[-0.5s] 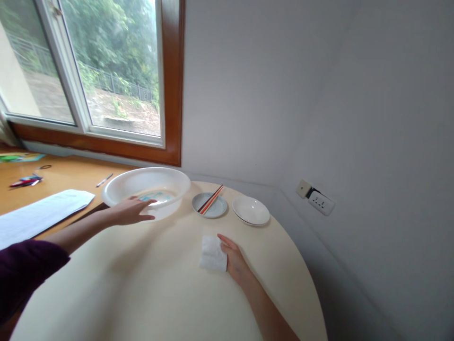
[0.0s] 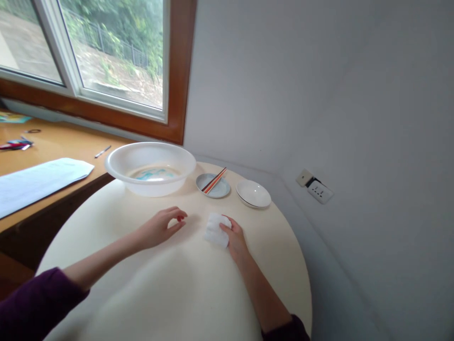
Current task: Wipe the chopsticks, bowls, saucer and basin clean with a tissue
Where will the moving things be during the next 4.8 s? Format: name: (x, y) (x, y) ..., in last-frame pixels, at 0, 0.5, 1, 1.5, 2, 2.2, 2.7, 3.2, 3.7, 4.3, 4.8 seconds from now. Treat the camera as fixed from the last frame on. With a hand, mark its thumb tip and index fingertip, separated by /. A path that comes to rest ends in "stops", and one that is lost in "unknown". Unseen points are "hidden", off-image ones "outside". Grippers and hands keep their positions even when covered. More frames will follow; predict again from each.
white tissue: (217, 230) (201, 225) (193, 228) (187, 222) (184, 225) (184, 225) (189, 223) (189, 221) (190, 224) stops
left hand: (186, 222)/(187, 221) (202, 237)/(198, 243) (195, 226)/(191, 235) (194, 225)/(195, 224) (188, 221)/(187, 223) (188, 221)/(186, 223) (197, 229)/(194, 228) (194, 230)/(194, 226) (194, 230)/(194, 227) (197, 231)/(195, 235) (197, 236)/(196, 234)
right hand: (219, 224)/(222, 217) (202, 224)/(205, 228) (200, 229)/(191, 232) (192, 240)/(184, 232) (190, 239)/(184, 232) (194, 234)/(188, 230) (197, 231)/(191, 229) (197, 232)/(193, 233) stops

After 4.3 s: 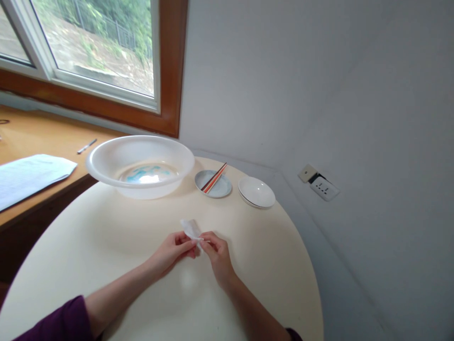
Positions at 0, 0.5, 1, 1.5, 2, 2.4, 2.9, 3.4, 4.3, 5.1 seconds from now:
white tissue: (192, 232) (191, 233) (193, 232) (191, 234) (198, 239) (201, 236) (198, 243) (199, 248) (202, 237) (202, 228)
left hand: (200, 243)/(198, 245) (200, 248)/(199, 244) (198, 247)/(199, 244) (199, 247)/(199, 243) (193, 246)/(192, 244) (191, 246)/(187, 245) (189, 251)/(190, 249) (198, 238)/(186, 243) (190, 228)/(183, 238) (183, 222)/(178, 231)
right hand: (200, 242)/(197, 243) (200, 242)/(197, 244) (199, 243)/(197, 244) (200, 241)/(198, 243) (209, 233)/(207, 236) (217, 229)/(215, 231) (209, 233)/(211, 227) (204, 237)/(205, 243) (220, 228)/(224, 240) (227, 226)/(231, 238)

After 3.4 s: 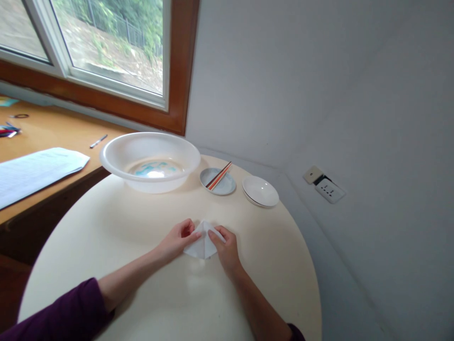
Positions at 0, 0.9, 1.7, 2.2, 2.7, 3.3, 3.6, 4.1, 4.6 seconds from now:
white tissue: (203, 242) (206, 231) (206, 223) (205, 220) (207, 222) (222, 224) (227, 222) (211, 235) (208, 241)
left hand: (202, 232)/(191, 236) (195, 222)/(188, 231) (189, 216)/(184, 224) (186, 213)/(180, 222) (182, 211)/(177, 220) (182, 215)/(182, 219) (180, 214)/(180, 218) (194, 236)/(201, 233) (199, 243)/(204, 235)
right hand: (208, 232)/(209, 237) (224, 224)/(227, 235) (230, 222)/(233, 234) (232, 221)/(235, 233) (234, 221)/(236, 226) (243, 213)/(238, 214) (214, 232)/(211, 234) (192, 260)/(189, 265) (214, 231)/(212, 237)

